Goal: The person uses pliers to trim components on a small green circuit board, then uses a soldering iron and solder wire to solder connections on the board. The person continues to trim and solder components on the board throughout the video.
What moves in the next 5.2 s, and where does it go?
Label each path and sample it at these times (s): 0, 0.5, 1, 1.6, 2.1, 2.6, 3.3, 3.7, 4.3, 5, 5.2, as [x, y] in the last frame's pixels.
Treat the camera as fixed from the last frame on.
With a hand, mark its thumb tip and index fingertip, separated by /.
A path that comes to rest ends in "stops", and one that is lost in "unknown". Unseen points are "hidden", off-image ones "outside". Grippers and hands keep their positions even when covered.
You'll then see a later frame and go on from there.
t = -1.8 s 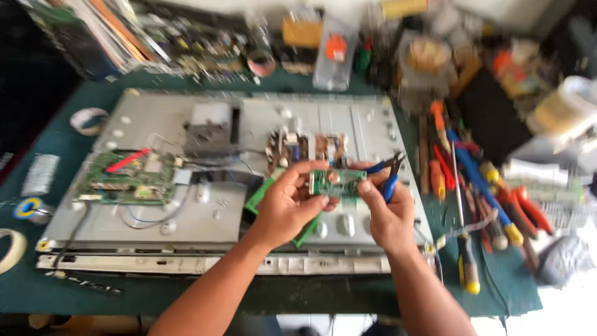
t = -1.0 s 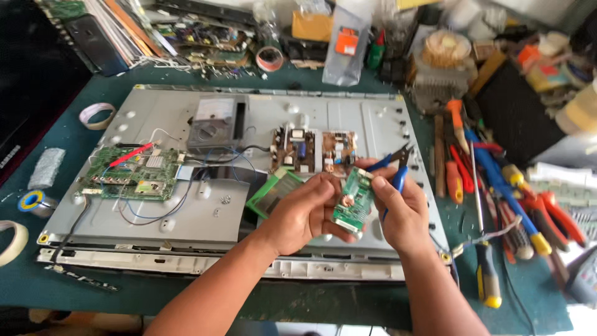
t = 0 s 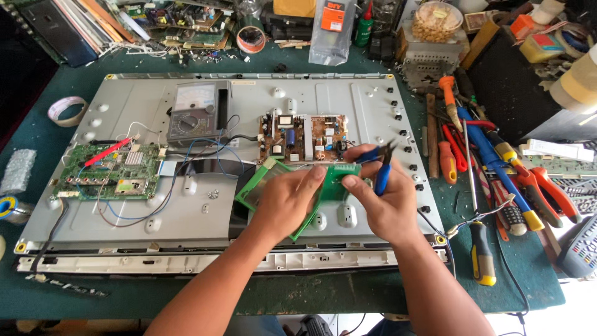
small green circuit board: [339, 184] [337, 188] [335, 188] [335, 189] [336, 188] [336, 188] [336, 188] [334, 188] [329, 192] stops
blue-handled cutting pliers: [382, 160] [377, 156] [377, 154] [377, 155] [378, 155] [377, 155] [377, 155] [375, 156] [368, 161] stops
left hand: [323, 167]/[318, 198] [325, 184]/[326, 167] [327, 183]/[328, 165] [327, 184]/[327, 164] [327, 183]/[326, 164] [328, 185]/[327, 164] [328, 185]/[327, 165] [326, 181]/[324, 167] [314, 178]/[317, 169] stops
right hand: [347, 177]/[348, 176] [343, 179]/[346, 187] [343, 178]/[345, 186] [343, 178]/[345, 186] [342, 179]/[344, 186] [341, 181]/[343, 186] [341, 180]/[343, 186] [341, 183]/[345, 187] [335, 188]/[340, 190] stops

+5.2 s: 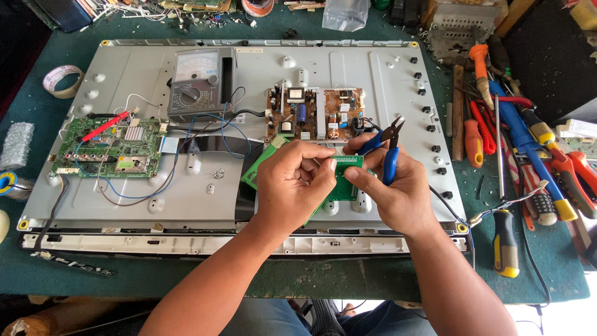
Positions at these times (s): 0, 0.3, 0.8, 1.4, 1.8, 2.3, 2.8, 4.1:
small green circuit board: [344, 177] [345, 178] [345, 178] [355, 162] [352, 138] [358, 134] [359, 134] [316, 117]
blue-handled cutting pliers: [389, 143] [388, 143] [387, 144] [400, 149] [412, 149] [422, 138] [424, 140] [392, 156]
left hand: [329, 161]/[331, 152] [330, 162]/[330, 153] [331, 162]/[330, 153] [344, 165]/[347, 161] [346, 165]/[346, 163] [343, 167]/[349, 171] [344, 167]/[326, 155] [329, 157]/[302, 112]
right hand: [351, 173]/[358, 174] [350, 173]/[356, 174] [349, 172]/[355, 174] [357, 163]/[361, 151] [358, 165]/[365, 144] [369, 167]/[376, 157] [364, 168]/[376, 163] [371, 160]/[366, 159]

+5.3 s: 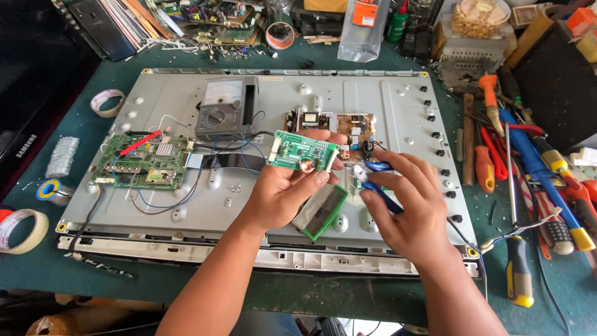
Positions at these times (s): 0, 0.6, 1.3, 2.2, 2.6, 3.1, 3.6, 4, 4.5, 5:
small green circuit board: [302, 153] [308, 160] [309, 163] [309, 165] [310, 166] [311, 166] [310, 166] [313, 168] [316, 171] [317, 173]
left hand: [326, 179]/[328, 137] [329, 179]/[338, 141] [331, 180]/[339, 144] [332, 181]/[339, 146] [332, 181]/[340, 147] [334, 180]/[340, 146] [335, 182]/[339, 146] [337, 182]/[342, 148] [338, 183]/[347, 152] [341, 185]/[350, 156]
right hand: [364, 188]/[368, 177] [363, 187]/[372, 179] [361, 188]/[372, 181] [360, 188]/[374, 184] [363, 189]/[374, 187] [363, 189]/[383, 196] [368, 189]/[386, 197] [367, 191]/[386, 198] stops

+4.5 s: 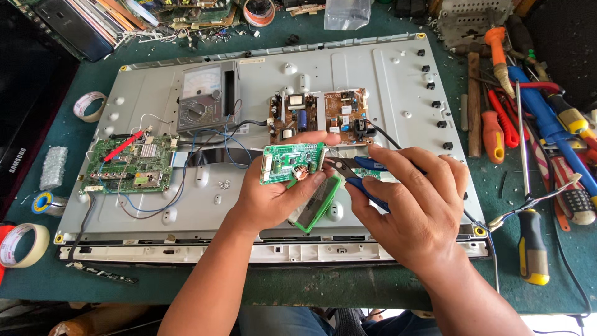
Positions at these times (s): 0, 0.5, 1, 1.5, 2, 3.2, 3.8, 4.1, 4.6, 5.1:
small green circuit board: [293, 162] [295, 164] [286, 144] [285, 149] [295, 262] [295, 265] [313, 270] [305, 280] [295, 281] [294, 285]
blue-handled cutting pliers: [354, 171] [355, 174] [375, 169] [416, 188] outside [442, 320] outside outside outside outside
left hand: [319, 173]/[325, 138] [322, 175]/[330, 141] [309, 173]/[305, 111] [279, 175]/[309, 138] [286, 288]/[316, 247] [288, 293]/[311, 270] [296, 301]/[328, 292] [298, 317]/[324, 294] [300, 323]/[320, 294] [305, 329]/[322, 295]
right hand: [350, 180]/[370, 189] [351, 181]/[373, 191] [365, 178]/[390, 174] [396, 196]/[402, 150] [437, 334]/[456, 329] [438, 329]/[452, 332] outside outside outside outside

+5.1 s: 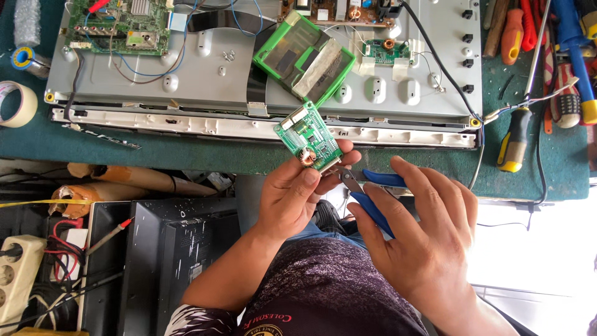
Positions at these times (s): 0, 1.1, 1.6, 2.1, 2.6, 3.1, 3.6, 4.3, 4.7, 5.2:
small green circuit board: [309, 138] [308, 145] [314, 142] [316, 143] [316, 138] [320, 142] [321, 143] [321, 148] [322, 147] [326, 146]
blue-handled cutting pliers: [363, 189] [369, 190] [374, 190] [378, 188] [384, 197] [379, 193] [381, 188] [387, 190] [392, 193] [394, 194]
left hand: [317, 174]/[334, 150] [318, 182]/[335, 162] [324, 181]/[339, 165] [325, 181]/[341, 166] [317, 173]/[336, 159] [324, 178]/[343, 162] [330, 179]/[345, 160] [332, 184]/[345, 161] [334, 184]/[345, 154] [333, 184]/[347, 160]
right hand: [351, 202]/[368, 191] [361, 201]/[379, 199] [367, 202]/[385, 198] [371, 200]/[391, 200] [377, 205]/[394, 202] [373, 203]/[389, 200] [375, 198]/[391, 194] [377, 203]/[401, 205] [383, 205]/[405, 205] [383, 204]/[408, 210]

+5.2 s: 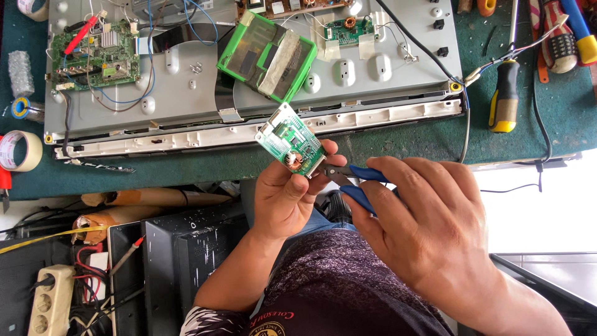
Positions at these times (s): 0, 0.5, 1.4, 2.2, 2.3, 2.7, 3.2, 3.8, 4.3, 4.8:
small green circuit board: [291, 142] [300, 132] [306, 142] [298, 143] [298, 144] [295, 144] [292, 148] [289, 154] stops
blue-handled cutting pliers: [353, 181] [352, 185] [349, 195] [346, 191] [346, 192] [346, 191] [344, 192] [350, 192] stops
left hand: [302, 179]/[316, 152] [298, 169]/[305, 150] [301, 179]/[328, 153] [302, 182]/[316, 158] [302, 182]/[318, 154] [301, 182]/[318, 150] [300, 186]/[316, 140] [302, 189]/[311, 141] stops
right hand: [342, 193]/[369, 195] [348, 199]/[367, 196] [345, 209]/[359, 202] [340, 202]/[359, 203] [341, 202]/[360, 203] [340, 203]/[361, 202] [341, 212]/[363, 202] [343, 219]/[366, 198] [342, 218]/[367, 206] [346, 214]/[370, 206]

